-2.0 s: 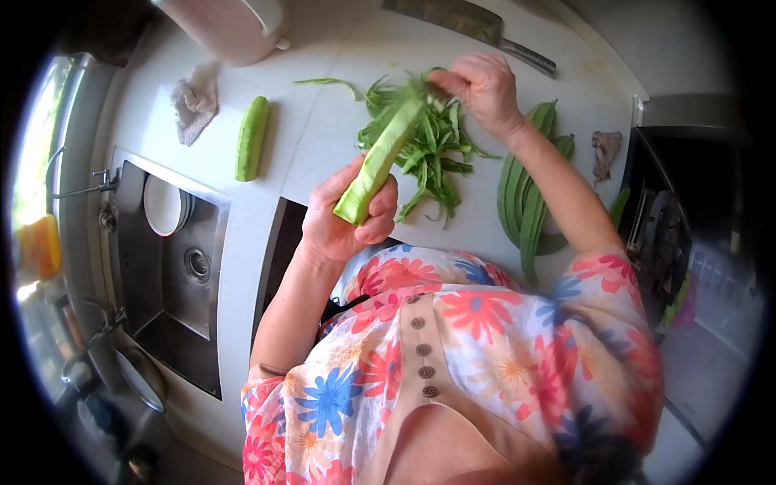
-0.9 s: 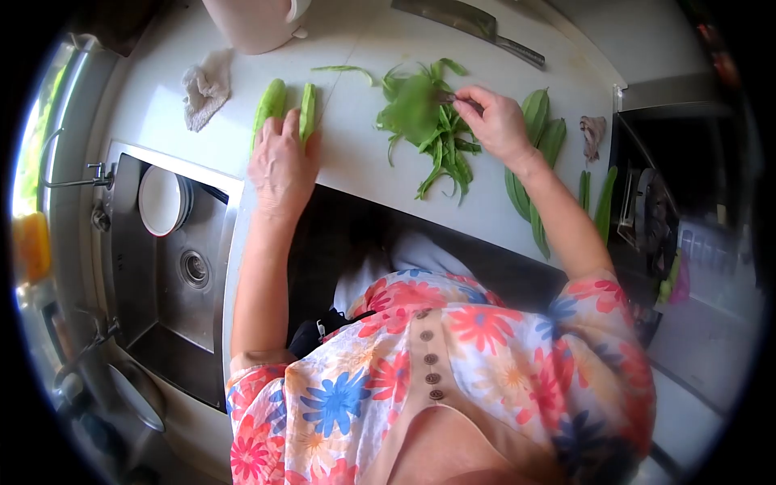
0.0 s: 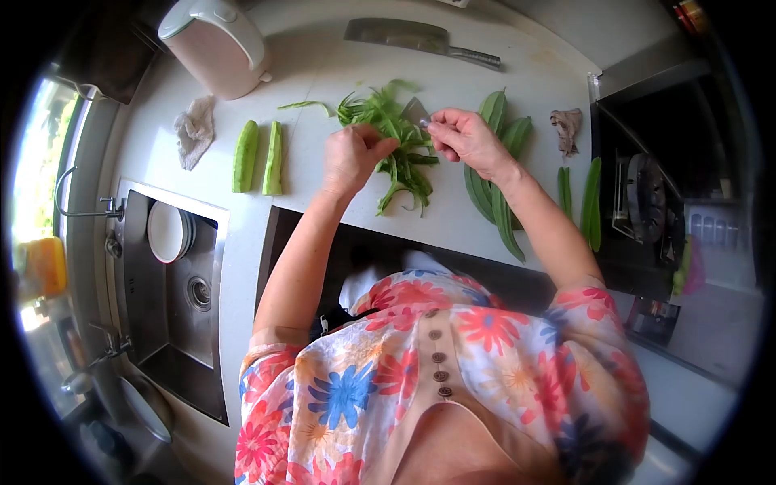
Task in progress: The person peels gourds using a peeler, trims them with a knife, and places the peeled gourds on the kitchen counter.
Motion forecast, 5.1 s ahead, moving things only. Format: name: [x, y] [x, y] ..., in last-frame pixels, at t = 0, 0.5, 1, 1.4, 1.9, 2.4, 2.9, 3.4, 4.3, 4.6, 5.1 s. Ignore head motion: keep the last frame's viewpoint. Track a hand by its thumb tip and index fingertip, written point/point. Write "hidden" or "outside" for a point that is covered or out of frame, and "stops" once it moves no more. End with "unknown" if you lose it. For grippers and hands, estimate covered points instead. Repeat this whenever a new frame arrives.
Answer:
long ridged gourd: [498, 194] [498, 194] [490, 180] [543, 172] [436, 153] [324, 203] [308, 218] [296, 235] [341, 221] [342, 227] [338, 231]
metal peeler: [417, 115] [456, 119] [513, 173] [566, 173] [526, 136] [357, 144] [314, 201] [377, 101] [412, 104] [372, 191] [388, 105]
curled ridged gourd: [479, 188] [479, 188] [479, 188] [522, 177] [499, 161] stops
left hand: [392, 144]/[377, 144] [411, 135]/[406, 134] [476, 166]/[465, 142] [514, 168]/[502, 140] [456, 134]/[453, 133] [307, 146]/[340, 154] [299, 159]/[322, 172] [291, 184]/[320, 190] [326, 169]/[371, 172] stops
right hand: [428, 126]/[428, 135] [465, 137]/[459, 138] [497, 173]/[499, 182] [548, 191]/[542, 189] [521, 149]/[509, 162] [360, 140]/[368, 144] [305, 196]/[338, 172] [373, 107]/[406, 107] [410, 102]/[439, 103] [368, 182]/[403, 165] [393, 102]/[417, 101]

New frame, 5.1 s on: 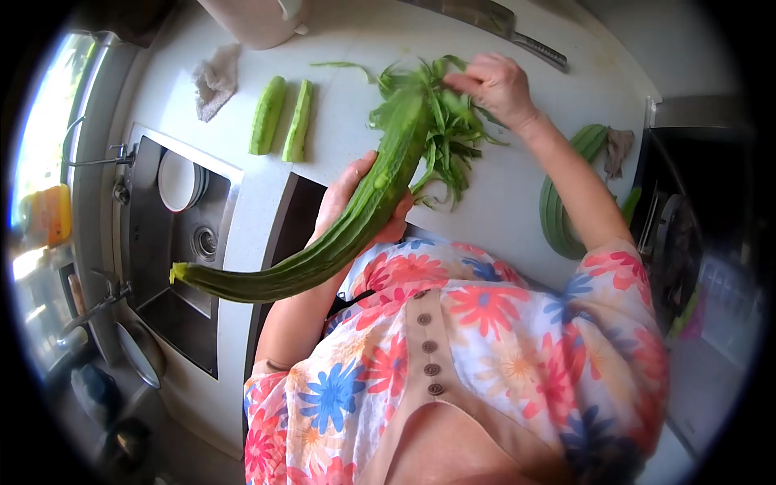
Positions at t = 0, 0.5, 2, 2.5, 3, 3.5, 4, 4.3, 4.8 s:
long ridged gourd: [361, 218] [368, 218] [376, 211] [357, 198] [366, 203] [364, 193] [364, 207] [371, 216] [365, 196]
metal peeler: [441, 85] [415, 129] [441, 102] [419, 134] [422, 110] [408, 163] [437, 93] [444, 75] [398, 177]
left hand: [364, 152]/[406, 168] [373, 151]/[407, 171] [375, 160]/[420, 168] [351, 122]/[397, 133] [372, 133]/[406, 149] [357, 115]/[400, 131] [364, 146]/[412, 154] [361, 159]/[409, 174] [372, 111]/[404, 127]
right hand: [447, 82]/[475, 87] [413, 127]/[450, 114] [438, 97]/[473, 93] [415, 125]/[448, 122] [420, 105]/[451, 99] [402, 158]/[445, 141] [431, 89]/[463, 88] [448, 73]/[473, 77] [394, 163]/[434, 144]

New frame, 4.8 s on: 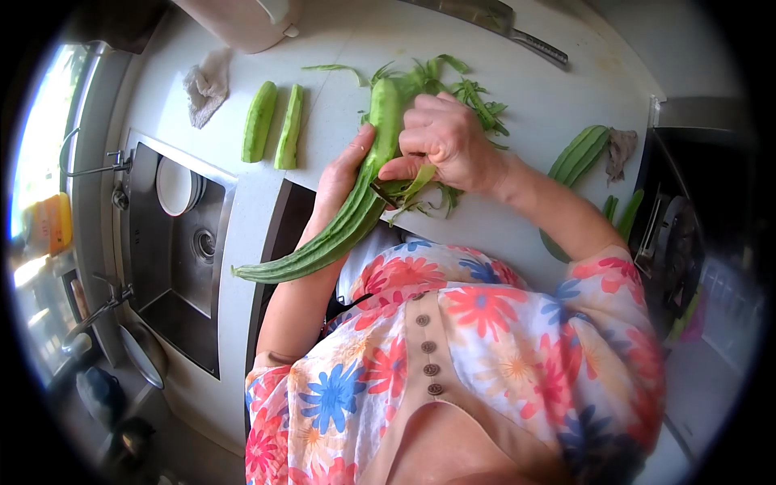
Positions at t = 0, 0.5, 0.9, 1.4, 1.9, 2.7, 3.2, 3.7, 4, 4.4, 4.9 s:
long ridged gourd: [358, 210] [366, 214] [369, 224] [367, 201] [362, 200] [364, 202] [368, 215] [351, 194] [353, 198] [376, 208] [366, 157]
metal peeler: [390, 190] [414, 131] [432, 86] [404, 162] [408, 163] [411, 156] [427, 104] [390, 183] [391, 182] [433, 75] [448, 79]
left hand: [364, 122]/[398, 137] [364, 139]/[401, 155] [371, 144]/[396, 162] [366, 133]/[400, 150] [357, 132]/[397, 144] [352, 146]/[395, 172] [356, 170]/[404, 183] [354, 126]/[390, 140] [346, 126]/[384, 141] [360, 149]/[419, 149] [355, 105]/[374, 110]
right hand: [386, 176]/[428, 155] [411, 128]/[448, 118] [428, 80]/[460, 79] [399, 154]/[435, 141] [401, 156]/[442, 140] [402, 147]/[442, 133] [423, 99]/[438, 98] [386, 168]/[427, 149] [385, 167]/[426, 148] [434, 79]/[443, 80] [446, 83]/[484, 80]

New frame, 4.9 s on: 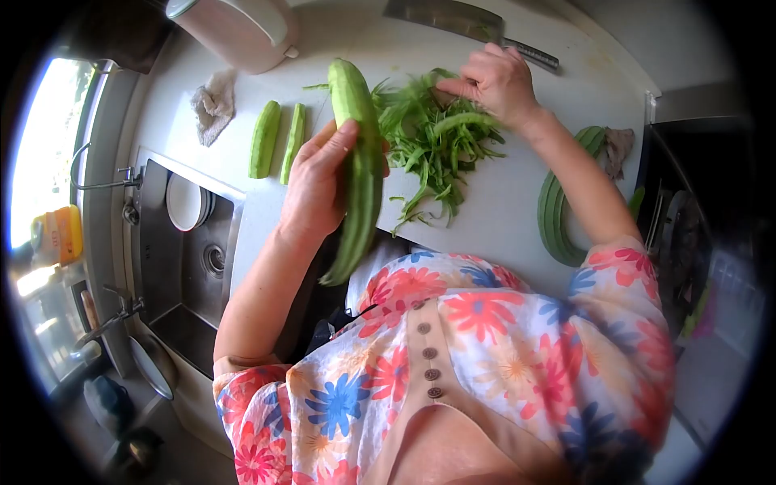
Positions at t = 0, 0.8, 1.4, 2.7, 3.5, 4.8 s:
long ridged gourd: [364, 170] [373, 196] [371, 197] [362, 183] [362, 191] [349, 181]
metal peeler: [441, 92] [422, 86] [413, 118] [382, 185] [434, 100] [374, 183]
left hand: [351, 122]/[370, 126] [352, 155]/[394, 175] [359, 149]/[395, 171] [348, 138]/[387, 161] [338, 166]/[386, 182] [342, 131]/[365, 145]
right hand: [439, 96]/[475, 91] [423, 84]/[456, 85] [408, 113]/[446, 106] [382, 170]/[424, 156] [429, 93]/[460, 99] [369, 170]/[404, 155]

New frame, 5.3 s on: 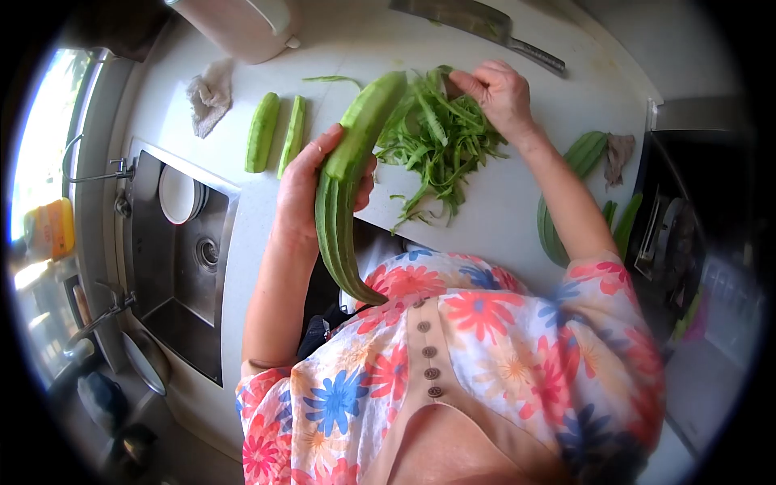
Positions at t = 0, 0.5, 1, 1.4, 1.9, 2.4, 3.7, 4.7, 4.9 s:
long ridged gourd: [338, 182] [353, 184] [354, 183] [354, 185] [348, 191] [338, 175] [370, 192] [373, 189] [364, 183]
metal peeler: [450, 84] [411, 109] [402, 128] [425, 114] [471, 82] [461, 105] [396, 169] [463, 80] [427, 132]
left hand: [333, 128]/[364, 143] [351, 122]/[380, 134] [351, 124]/[382, 138] [348, 127]/[391, 141] [335, 135]/[383, 150] [326, 120]/[353, 128] [364, 128]/[391, 145] [360, 137]/[389, 151] [358, 137]/[378, 147]
right hand: [440, 82]/[468, 92] [403, 107]/[440, 103] [394, 121]/[432, 117] [420, 111]/[454, 112] [466, 79]/[496, 89] [449, 127]/[473, 96] [391, 165]/[428, 147] [456, 78]/[474, 89] [426, 126]/[445, 128]

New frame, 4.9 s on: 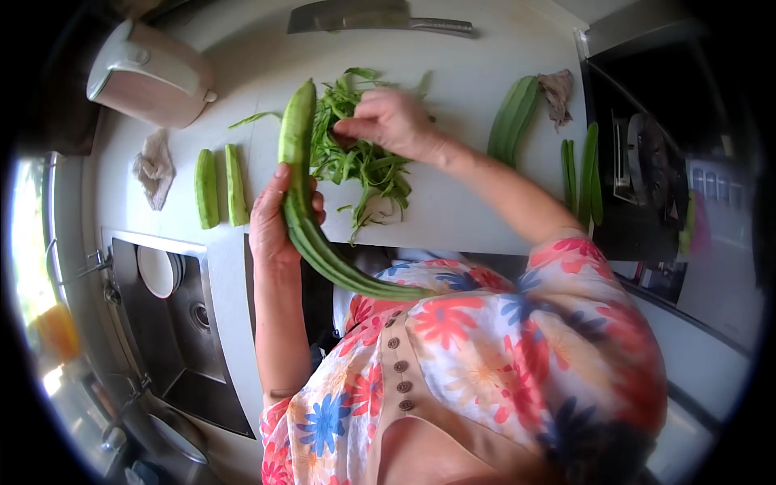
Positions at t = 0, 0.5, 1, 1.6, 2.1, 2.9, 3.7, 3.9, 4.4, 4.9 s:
long ridged gourd: [298, 206] [306, 216] [319, 237] [315, 234] [317, 245] [308, 245] [281, 192] [289, 178] [327, 149] [298, 192]
metal peeler: [343, 138] [329, 171] [336, 125] [325, 199] [357, 91] [358, 100] [401, 89] [417, 114] [441, 102] [369, 126]
left hand: [278, 166]/[301, 169] [281, 151]/[313, 164] [296, 168]/[330, 176] [294, 165]/[321, 181] [297, 183]/[344, 175] [292, 185]/[337, 175] [234, 166]/[254, 157] [244, 165]/[254, 157] [324, 195]/[338, 177] [316, 173]/[314, 141]
right hand: [338, 133]/[360, 128] [319, 166]/[348, 150] [329, 126]/[362, 111] [320, 186]/[348, 162] [358, 87]/[391, 79] [358, 99]/[388, 85] [388, 74]/[389, 84] [418, 104]/[411, 111] [395, 85]/[389, 136] [340, 116]/[329, 145]

